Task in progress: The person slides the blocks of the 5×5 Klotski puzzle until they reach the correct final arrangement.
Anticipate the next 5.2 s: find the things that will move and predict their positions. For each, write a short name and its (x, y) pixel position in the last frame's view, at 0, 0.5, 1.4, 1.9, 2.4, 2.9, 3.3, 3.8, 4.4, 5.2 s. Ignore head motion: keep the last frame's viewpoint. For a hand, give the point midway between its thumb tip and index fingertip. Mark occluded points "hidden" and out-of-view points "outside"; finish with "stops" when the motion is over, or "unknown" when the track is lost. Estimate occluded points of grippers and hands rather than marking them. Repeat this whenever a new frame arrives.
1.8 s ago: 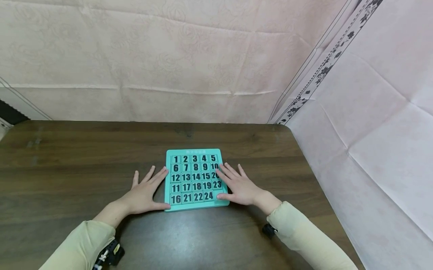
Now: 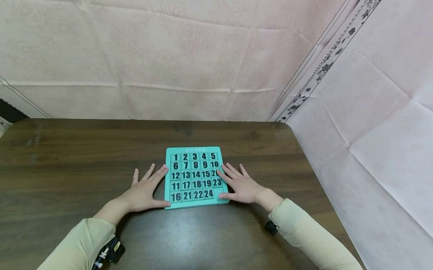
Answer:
teal number 20 tile: (215, 173) (216, 175) (217, 179) stops
teal number 23 tile: (217, 182) (218, 184) (218, 189) (218, 190) (218, 192) (219, 192) (219, 192) (219, 192) hidden hidden

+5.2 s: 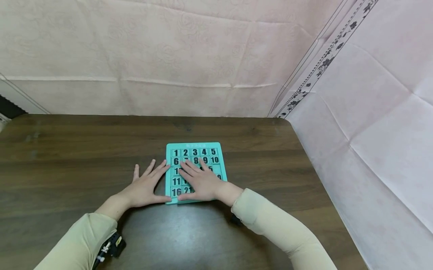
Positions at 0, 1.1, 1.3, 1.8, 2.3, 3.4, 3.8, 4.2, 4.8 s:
teal number 11 tile: (177, 181) (177, 181) (177, 178) (177, 171) stops
teal number 16 tile: (177, 192) (177, 192) (177, 192) (177, 192) (177, 192) (177, 184) stops
right hand: (176, 183) (176, 193) (176, 191) (176, 183) (181, 183) unknown

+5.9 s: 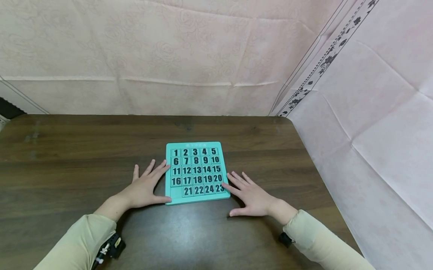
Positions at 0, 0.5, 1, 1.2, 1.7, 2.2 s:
teal number 23 tile: (219, 188) (219, 188) (217, 188) (213, 188) (209, 189) hidden
teal number 21 tile: (188, 191) (188, 191) (184, 191) (181, 191) (176, 192) (176, 192)
teal number 22 tile: (199, 190) (199, 190) (195, 190) (192, 191) (187, 191) (187, 191)
teal number 24 tile: (209, 189) (209, 189) (206, 189) (203, 190) (198, 190) (198, 190)
right hand: (223, 198) (223, 198) (219, 199) (215, 200) (210, 202) unknown

